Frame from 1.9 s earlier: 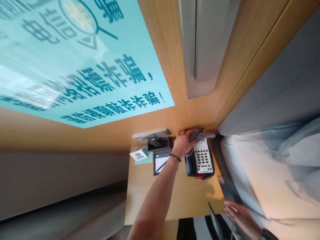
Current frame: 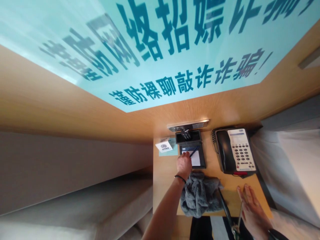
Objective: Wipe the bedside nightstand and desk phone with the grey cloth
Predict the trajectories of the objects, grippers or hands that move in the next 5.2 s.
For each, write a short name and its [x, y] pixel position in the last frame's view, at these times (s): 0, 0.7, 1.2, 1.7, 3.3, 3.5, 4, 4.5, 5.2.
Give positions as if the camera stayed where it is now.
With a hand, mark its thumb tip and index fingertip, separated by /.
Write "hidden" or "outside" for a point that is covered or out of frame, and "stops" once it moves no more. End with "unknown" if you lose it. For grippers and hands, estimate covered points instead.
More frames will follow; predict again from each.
grey cloth: [201, 195] [201, 195] [201, 195] [200, 196] hidden [161, 155] [187, 146] [139, 168] [162, 187]
black notepad and remote holder: [190, 150] [190, 150] [190, 150] [190, 150] [196, 169] [201, 178] [203, 183] [194, 160] [193, 155]
blue pen: [193, 153] [192, 154] [187, 163] stops
white tent card with teal base: [165, 147] [165, 147] [165, 147] [165, 147] [165, 147] [165, 147] [165, 147] [165, 147] [161, 166]
left hand: [189, 159]/[189, 157] [188, 159]/[190, 159] [174, 162]/[176, 159] [163, 160]/[159, 152] unknown
right hand: [244, 206]/[240, 191] [240, 209]/[239, 191] [241, 210]/[240, 192] [217, 199]/[209, 189] [202, 162]/[197, 159] [213, 177]/[204, 171] [211, 183]/[209, 179] [197, 152]/[196, 150] [194, 145]/[194, 142]

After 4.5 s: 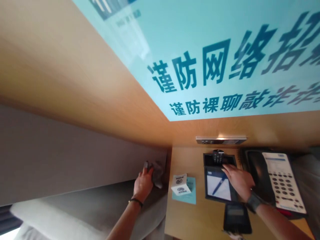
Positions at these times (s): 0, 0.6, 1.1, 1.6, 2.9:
grey cloth: [156, 173] [176, 201] [176, 179] [176, 179] [290, 146]
black notepad and remote holder: [220, 177] [218, 172] [219, 172] [218, 173] [215, 160]
white tent card with teal base: [182, 187] [179, 177] [179, 159] [178, 158] [183, 160]
left hand: [146, 179]/[152, 170] [177, 208]/[182, 189] [179, 183]/[181, 169] [182, 182]/[181, 168] [291, 172]/[285, 165]
right hand: [225, 170]/[223, 167] [222, 161]/[221, 157] [222, 160]/[221, 157] [223, 161]/[222, 158] [237, 180]/[227, 168]

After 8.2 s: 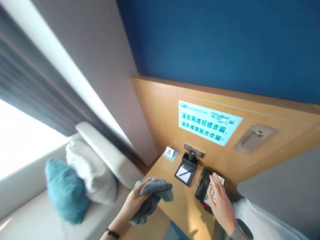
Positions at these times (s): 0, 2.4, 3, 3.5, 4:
grey cloth: [153, 197] [161, 212] outside hidden hidden
left hand: [152, 190]/[152, 182] [166, 213]/[168, 211] outside unknown
right hand: [210, 190]/[211, 177] [168, 200]/[163, 192] [161, 218]/[162, 212] outside unknown

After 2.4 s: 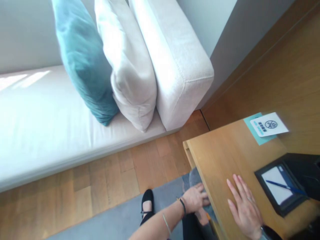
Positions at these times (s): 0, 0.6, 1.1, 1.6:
grey cloth: [196, 187] outside hidden hidden
right hand: [231, 199]/[229, 182] [222, 236]/[214, 210] unknown

